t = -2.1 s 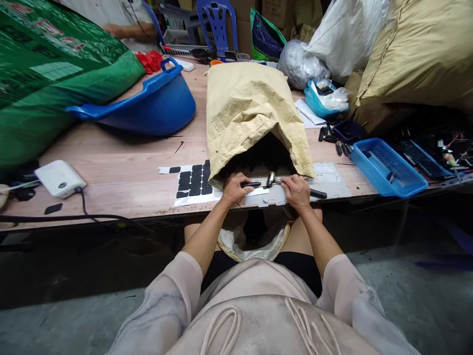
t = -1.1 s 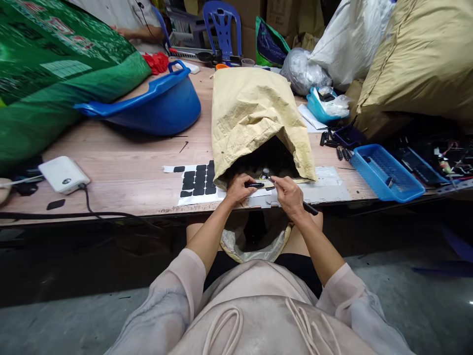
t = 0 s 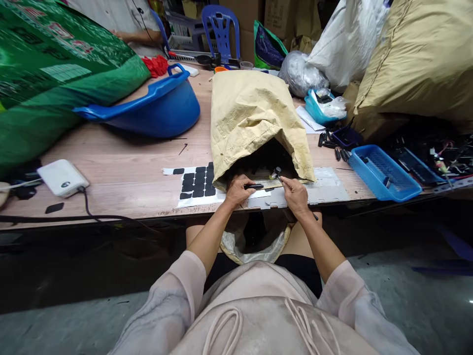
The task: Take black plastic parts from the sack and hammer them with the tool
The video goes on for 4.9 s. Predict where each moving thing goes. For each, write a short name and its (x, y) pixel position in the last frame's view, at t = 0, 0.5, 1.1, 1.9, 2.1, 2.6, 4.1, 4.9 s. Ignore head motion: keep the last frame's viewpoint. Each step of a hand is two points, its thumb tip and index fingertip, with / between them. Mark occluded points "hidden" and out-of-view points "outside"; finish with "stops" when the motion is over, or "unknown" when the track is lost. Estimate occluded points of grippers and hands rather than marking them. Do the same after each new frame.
small hammer with black handle: (293, 190) (293, 187) (293, 185) (293, 187) (294, 186) (294, 186) (296, 187) (284, 203)
black plastic part: (253, 186) (254, 186) (255, 185) (259, 233) (268, 226) (261, 206) (261, 188) (257, 188)
left hand: (254, 189)/(256, 186) (254, 188)/(256, 185) (255, 187)/(257, 184) (259, 236)/(260, 232) (266, 232)/(267, 226) (262, 213)/(262, 208) (260, 192)/(260, 188) (260, 191)/(258, 188)
right hand: (284, 183)/(279, 177) (285, 181)/(280, 178) (286, 181)/(281, 178) (287, 180)/(282, 178) (287, 179)/(283, 179) (288, 179)/(284, 183) (289, 178)/(287, 182) (275, 193)/(270, 188)

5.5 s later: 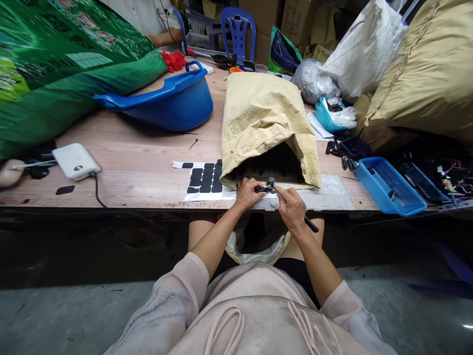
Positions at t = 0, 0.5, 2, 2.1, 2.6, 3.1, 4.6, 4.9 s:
small hammer with black handle: (290, 204) (300, 199) (299, 195) (299, 195) (300, 195) (292, 197) (301, 193) (300, 191)
black plastic part: hidden hidden hidden hidden (262, 186) (262, 187) (262, 187) (271, 207)
left hand: (264, 193)/(264, 190) (263, 191)/(263, 189) (273, 169)/(265, 166) (272, 166)/(265, 161) (260, 189)/(261, 185) (262, 190)/(263, 186) (262, 188)/(263, 186) (271, 209)/(270, 208)
right hand: (279, 193)/(273, 187) (291, 188)/(287, 183) (290, 190)/(288, 185) (290, 190)/(288, 185) (291, 189)/(289, 185) (284, 188)/(278, 181) (291, 187)/(288, 182) (290, 187)/(288, 182)

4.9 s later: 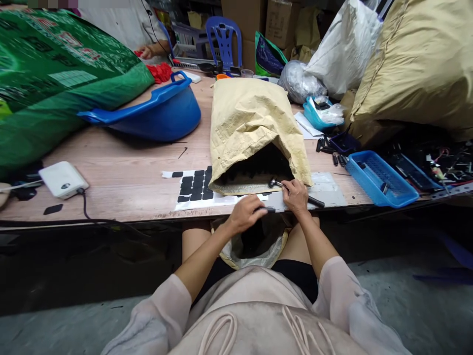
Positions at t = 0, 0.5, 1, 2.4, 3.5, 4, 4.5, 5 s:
small hammer with black handle: (294, 191) (294, 192) (293, 192) (284, 199) (291, 192) stops
left hand: (265, 211)/(264, 210) (266, 224)/(266, 223) (256, 177)/(250, 178) (256, 191)/(257, 187) (258, 198)/(255, 194) (261, 251)/(262, 245) (240, 176)/(237, 172) (245, 185)/(248, 181)
right hand: (284, 187)/(281, 183) (284, 188)/(281, 183) (283, 188)/(280, 184) (272, 191)/(265, 184) (280, 187)/(278, 184) stops

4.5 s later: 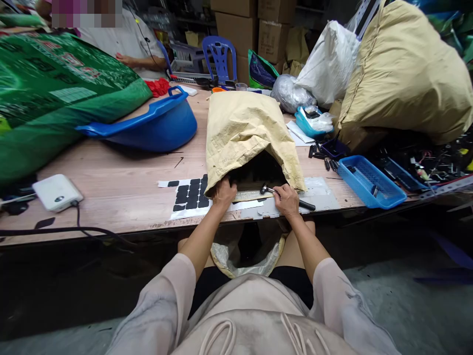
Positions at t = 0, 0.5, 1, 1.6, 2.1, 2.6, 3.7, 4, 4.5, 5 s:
small hammer with black handle: (286, 197) (286, 197) (288, 198) (277, 207) (284, 202) (288, 198) stops
black plastic part: hidden (244, 187) (251, 198) (251, 197) (253, 196) (253, 195) hidden hidden hidden hidden
left hand: (236, 183)/(233, 180) (241, 192)/(243, 188) (251, 201)/(252, 196) (252, 201)/(253, 196) (252, 200)/(254, 196) (248, 192)/(248, 202) (248, 247)/(248, 244) (253, 250)/(254, 248) unknown
right hand: (275, 193)/(273, 190) (275, 193)/(273, 190) (275, 191)/(274, 190) (266, 200)/(259, 193) (272, 195)/(268, 188) (276, 192)/(273, 189) stops

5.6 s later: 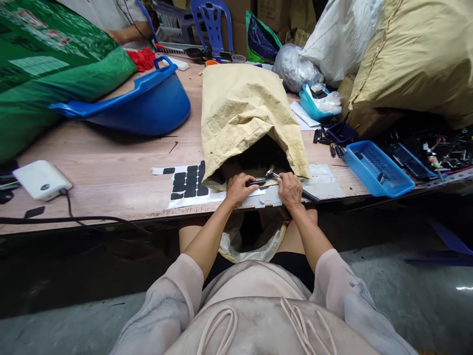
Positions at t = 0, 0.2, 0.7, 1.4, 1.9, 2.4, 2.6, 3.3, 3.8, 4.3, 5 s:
small hammer with black handle: (291, 185) (292, 186) (281, 193) (294, 185) (292, 185) (291, 185) (290, 185) (291, 185) (291, 185) (293, 186) (277, 192)
black plastic part: (256, 181) (256, 183) (253, 182) (255, 184) (254, 184) (267, 221) (261, 234) hidden hidden hidden hidden
black plastic part: hidden hidden hidden hidden hidden hidden hidden hidden (232, 173) (249, 182) (250, 182)
left hand: (256, 186)/(256, 182) (256, 186)/(256, 182) (257, 187)/(256, 182) (255, 187)/(254, 183) (254, 189)/(253, 184) (266, 222)/(265, 219) (262, 237)/(261, 235) (247, 194)/(246, 196) (237, 179)/(234, 171) (249, 186)/(247, 182) (252, 186)/(251, 183)
right hand: (279, 178)/(278, 176) (280, 177)/(277, 174) (268, 186)/(261, 179) (280, 178)/(275, 173) (280, 178)/(276, 174) (278, 180)/(273, 176) (278, 179)/(274, 176) (278, 179)/(274, 176) (277, 179)/(274, 176) (280, 179)/(276, 175) (263, 183)/(257, 178)

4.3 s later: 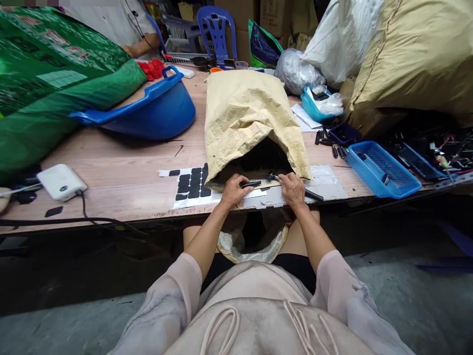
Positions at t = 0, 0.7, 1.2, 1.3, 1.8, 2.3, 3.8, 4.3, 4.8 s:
small hammer with black handle: (294, 187) (278, 193) (281, 193) (282, 193) (293, 187) stops
black plastic part: (251, 183) (251, 184) (250, 184) (250, 184) (252, 184) (252, 185) (262, 240) hidden hidden
left hand: (251, 188)/(249, 184) (253, 188)/(252, 185) (253, 187)/(253, 185) (253, 187)/(253, 185) (252, 189)/(251, 184) (251, 190)/(251, 185) (261, 244)/(262, 240) (259, 232)/(260, 232) (224, 177)/(220, 174)
right hand: (281, 180)/(277, 176) (264, 184)/(259, 180) (268, 185)/(262, 182) (269, 184)/(263, 181) (280, 180)/(276, 177) stops

